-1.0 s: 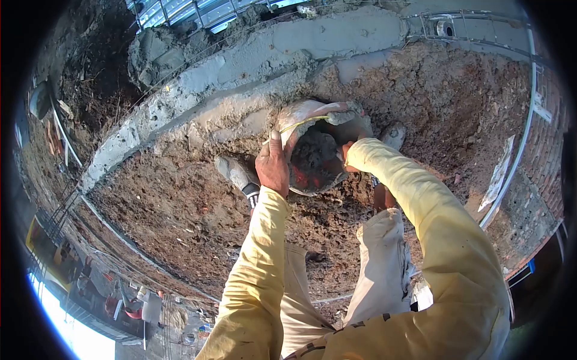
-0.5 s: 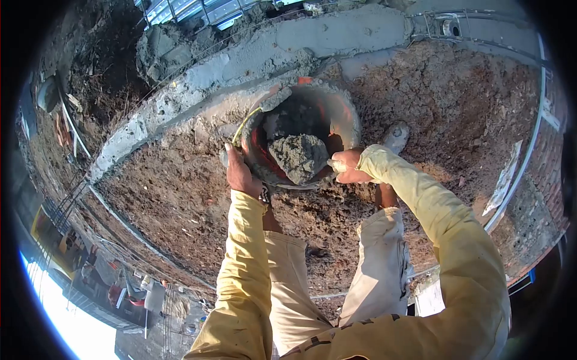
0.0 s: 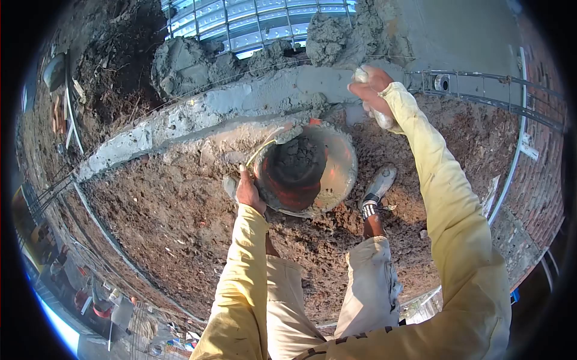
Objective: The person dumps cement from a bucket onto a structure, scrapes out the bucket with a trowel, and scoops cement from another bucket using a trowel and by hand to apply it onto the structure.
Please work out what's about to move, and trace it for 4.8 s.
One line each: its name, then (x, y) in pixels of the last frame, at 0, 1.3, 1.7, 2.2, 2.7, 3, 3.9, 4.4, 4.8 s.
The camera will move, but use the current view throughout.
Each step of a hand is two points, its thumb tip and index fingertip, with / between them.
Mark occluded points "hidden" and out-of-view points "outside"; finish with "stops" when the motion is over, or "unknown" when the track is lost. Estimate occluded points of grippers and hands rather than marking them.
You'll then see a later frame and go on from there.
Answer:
cement-stained orange bucket: (304, 167) (337, 174) (376, 247) outside hidden hidden (200, 350) (251, 353) outside
mason's trowel: (359, 72) (321, 179) (352, 207) (432, 231) outside hidden hidden hidden hidden
left hand: (239, 164)/(257, 177) (294, 169)/(301, 178) (331, 260)/(331, 258) unknown
right hand: (352, 89)/(359, 78) (335, 200)/(330, 182) (383, 239)/(369, 213) (430, 263)/(434, 246) outside unknown

